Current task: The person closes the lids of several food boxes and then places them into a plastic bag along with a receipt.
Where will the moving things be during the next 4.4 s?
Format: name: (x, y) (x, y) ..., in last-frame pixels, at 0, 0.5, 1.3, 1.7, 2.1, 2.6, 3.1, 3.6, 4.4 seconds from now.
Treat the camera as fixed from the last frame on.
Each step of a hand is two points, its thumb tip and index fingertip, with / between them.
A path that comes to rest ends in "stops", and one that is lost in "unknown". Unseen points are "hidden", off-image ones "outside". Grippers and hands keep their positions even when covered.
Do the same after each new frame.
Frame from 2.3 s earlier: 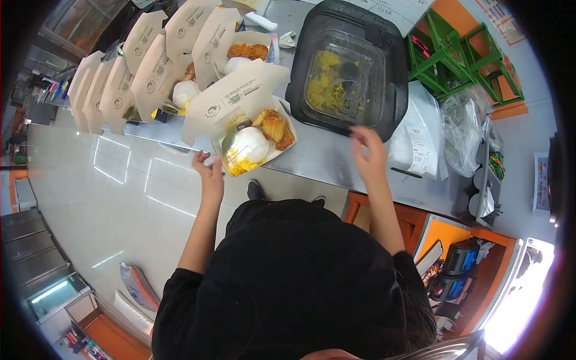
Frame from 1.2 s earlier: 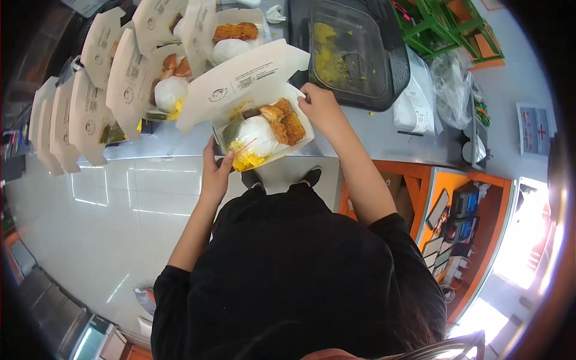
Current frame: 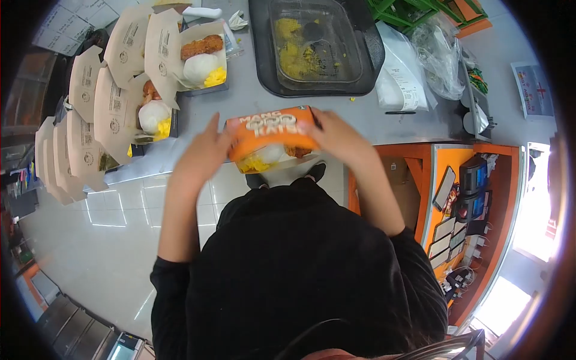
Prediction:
orange Mang Katsu meal box: (272, 137) (275, 130) (278, 135) (275, 127) (272, 119) (274, 119) (274, 118) (276, 130) (226, 126)
left hand: (231, 125)/(215, 117) (251, 130)/(224, 112) (266, 156)/(262, 115) (260, 155)/(274, 123) (260, 141)/(271, 118) (261, 107)/(269, 97) (262, 97)/(264, 94) (263, 117)/(271, 110) (233, 164)/(238, 145)
right hand: (303, 122)/(313, 107) (305, 130)/(318, 109) (305, 147)/(308, 115) (303, 153)/(290, 132) (299, 137)/(290, 119) (300, 108)/(293, 97) (298, 103)/(292, 94) (301, 119)/(296, 107) (258, 146)/(249, 118)

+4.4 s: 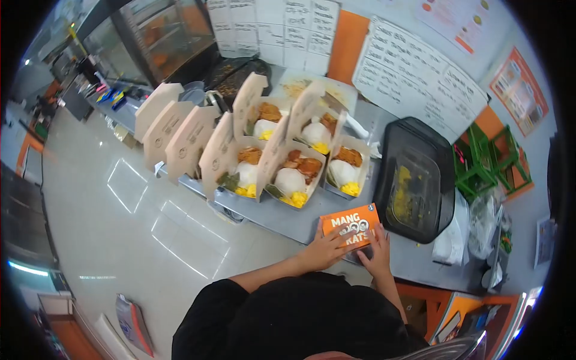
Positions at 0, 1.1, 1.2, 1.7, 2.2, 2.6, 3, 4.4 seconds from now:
orange Mang Katsu meal box: (189, 144) (189, 144) (189, 144) (182, 139) (192, 146) (192, 146) (176, 147) (193, 141)
cream and black tape dispenser: (216, 103) (219, 113) (218, 113) (220, 101) (212, 104) (199, 94) (139, 132) (467, 275)
left hand: (340, 256)/(356, 246) (165, 212)/(160, 204) (159, 198)/(154, 186) (163, 146)/(164, 136) (178, 162)/(180, 150) (179, 162)/(179, 150) (153, 168)/(153, 162) (248, 301)/(245, 299)
right hand: (360, 252)/(367, 232) (206, 111)/(218, 86) (208, 112)/(219, 88) (210, 113)/(230, 92) (209, 116)/(218, 104) (201, 98)/(200, 87) (149, 130)/(137, 127) (466, 273)/(473, 272)

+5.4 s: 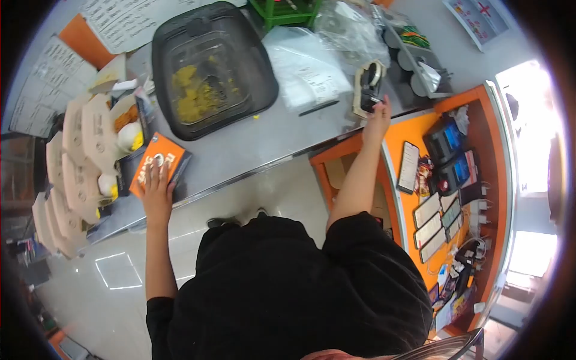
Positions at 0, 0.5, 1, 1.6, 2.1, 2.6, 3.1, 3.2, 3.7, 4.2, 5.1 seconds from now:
orange Mang Katsu meal box: (160, 167) (156, 165) (156, 167) (160, 167) (158, 167) (163, 166) (189, 173) (219, 166) (271, 129) stops
orange Mang Katsu meal box: (124, 128) (124, 128) (124, 128) (124, 128) (124, 128) (124, 128) (125, 130) (125, 130) (125, 132) (139, 177) (141, 178)
left hand: (172, 184)/(165, 162) (166, 189)/(162, 173) (163, 192)/(154, 181) (161, 196)/(159, 185) (160, 197)/(154, 191) (159, 194)/(156, 176) (183, 209)/(187, 193) (211, 203)/(217, 188) (147, 155)/(138, 150) (144, 218)/(138, 218) (132, 203)/(112, 191)
right hand: (379, 103)/(376, 103) (364, 117)/(363, 118) (168, 178)/(176, 154) (168, 184)/(184, 160) (164, 181)/(177, 156) (173, 185)/(181, 163) (205, 187)/(225, 160) (232, 180)/(251, 156) (298, 137)/(319, 126) (130, 145)/(126, 129) (155, 150)/(157, 122)

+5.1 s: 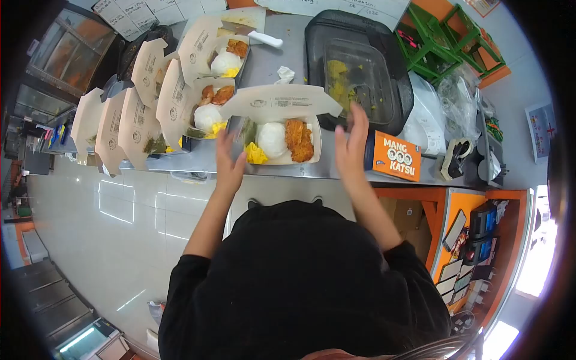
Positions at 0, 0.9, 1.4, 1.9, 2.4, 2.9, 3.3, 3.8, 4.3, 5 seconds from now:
orange Mang Katsu meal box: (279, 137) (282, 140) (290, 143) (293, 143) (289, 141) stops
left hand: (250, 156)/(233, 132) (271, 142)/(245, 121) (274, 136)/(248, 126) (275, 166)/(283, 134) (276, 169)/(293, 151) (277, 168)/(292, 159) unknown
right hand: (338, 126)/(354, 105) (302, 144)/(320, 126) (315, 137)/(326, 125) (305, 168)/(300, 145) (307, 166)/(302, 148) (462, 168)/(461, 171) (467, 162)/(461, 162) (458, 183)/(457, 185) (305, 166)/(311, 146) (298, 164)/(319, 157)

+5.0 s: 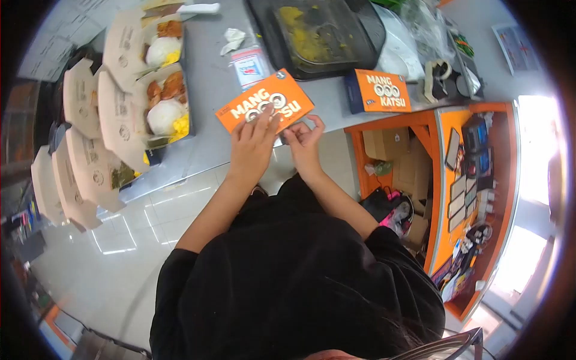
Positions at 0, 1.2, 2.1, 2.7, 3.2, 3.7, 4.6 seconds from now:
orange Mang Katsu meal box: (265, 106) (396, 90) (394, 86) stops
orange Mang Katsu meal box: (160, 108) (160, 108) (158, 112) (238, 175) (284, 108) (281, 105) (273, 101)
left hand: (271, 139)/(277, 116) (396, 110)/(405, 74) (166, 142)/(163, 147) (218, 213)/(196, 195) (201, 107)/(193, 98) (263, 102)/(226, 84) (252, 92)/(227, 103)
right hand: (286, 131)/(306, 115) (512, 237)/(515, 230) (180, 82)/(180, 61) (276, 168)/(278, 152) (345, 108)/(352, 93) (309, 98)/(308, 87) (299, 90)/(313, 85)

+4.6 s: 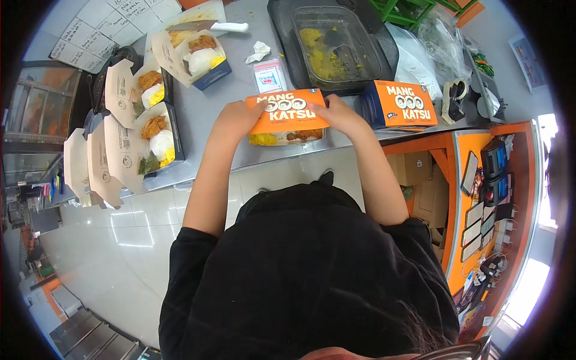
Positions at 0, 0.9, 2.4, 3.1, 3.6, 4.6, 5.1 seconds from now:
orange Mang Katsu meal box: (286, 113) (285, 115) (290, 114) (284, 113) (276, 115) (392, 97) (424, 99)
left hand: (268, 104)/(247, 113) (276, 146)/(286, 114) (278, 144)/(293, 132) (282, 143)/(287, 128) (277, 145)/(288, 130) (358, 134)/(375, 77) (395, 97)/(376, 84)
right hand: (310, 105)/(326, 102) (305, 142)/(298, 116) (468, 110)/(464, 108) (372, 117)/(369, 100) (291, 136)/(306, 116) (435, 144)/(444, 140) (448, 112)/(434, 102)

